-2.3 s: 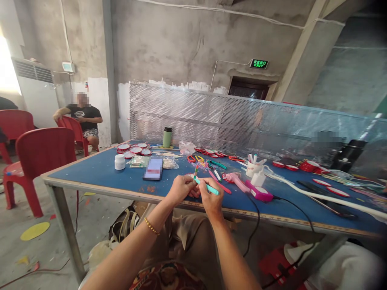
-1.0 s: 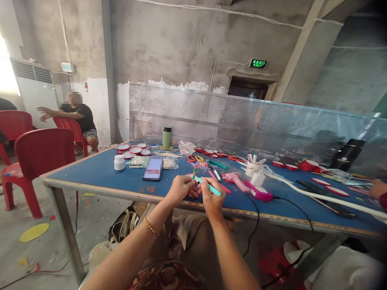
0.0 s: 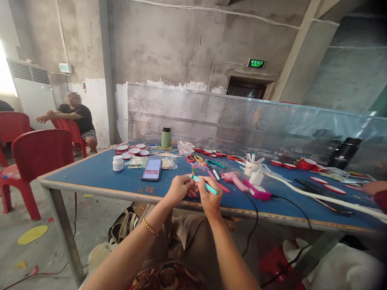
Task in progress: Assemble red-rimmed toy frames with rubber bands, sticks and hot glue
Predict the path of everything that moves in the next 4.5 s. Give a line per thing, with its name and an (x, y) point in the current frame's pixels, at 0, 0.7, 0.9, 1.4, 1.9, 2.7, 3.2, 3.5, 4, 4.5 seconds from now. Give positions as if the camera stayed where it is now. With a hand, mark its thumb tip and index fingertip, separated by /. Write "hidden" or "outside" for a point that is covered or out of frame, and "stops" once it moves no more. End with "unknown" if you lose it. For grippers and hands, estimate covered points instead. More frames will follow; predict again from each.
teal marker pen: (205, 185) (205, 185) (205, 185) (205, 186) (205, 186) (204, 186) (205, 186) (204, 185) (206, 184) (214, 183)
right hand: (201, 179)/(198, 179) (202, 179)/(198, 179) (202, 179)/(198, 180) (202, 179)/(198, 181) (201, 180)/(198, 184) (200, 180)/(197, 184) (201, 180)/(198, 183) (201, 180)/(198, 182) (206, 179)/(203, 181) (211, 179)/(207, 180)

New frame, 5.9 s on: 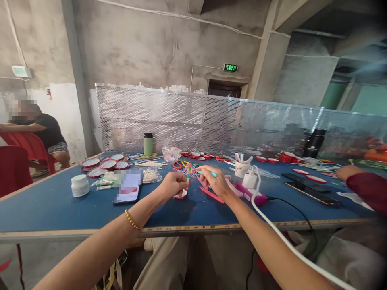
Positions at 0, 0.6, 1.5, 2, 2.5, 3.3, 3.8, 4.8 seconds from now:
teal marker pen: (207, 173) (219, 171) (223, 195) (225, 200) stops
color-striped wooden stick: (188, 176) (183, 171) (182, 169) (182, 166) (188, 165) (189, 174) (187, 188) (180, 192)
red-rimmed round toy frame: (180, 194) (180, 194) (180, 194) (180, 194) (180, 194) (172, 188) (166, 187) (166, 187)
left hand: (191, 184)/(187, 187) (188, 178)/(184, 182) (183, 176)/(182, 181) (182, 175)/(183, 177) (182, 173)/(184, 168) (176, 197)/(178, 180) (177, 211)/(177, 200) (186, 223)/(186, 206)
right hand: (203, 169)/(198, 171) (216, 172)/(212, 169) (226, 194)/(228, 197) (183, 171)/(184, 179) (185, 168)/(188, 176) (187, 175)/(190, 184) (187, 191)/(189, 191) (195, 193)/(196, 198)

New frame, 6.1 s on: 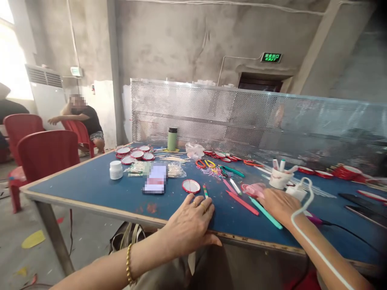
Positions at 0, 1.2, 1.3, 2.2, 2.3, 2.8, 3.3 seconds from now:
pink hot glue gun: (255, 191) (235, 190) (236, 191) (239, 193) (239, 194) (235, 195) (234, 191)
left hand: (224, 248)/(215, 209) (222, 247)/(213, 206) (222, 248)/(213, 206) (221, 246)/(214, 207) (222, 247)/(214, 206) (222, 242)/(215, 206) (222, 239)/(213, 207)
right hand: (262, 196)/(265, 200) (233, 198)/(233, 206) (234, 197)/(234, 207) (239, 200)/(240, 213) (239, 200)/(240, 214) (237, 203)/(238, 215) (233, 197)/(232, 206)

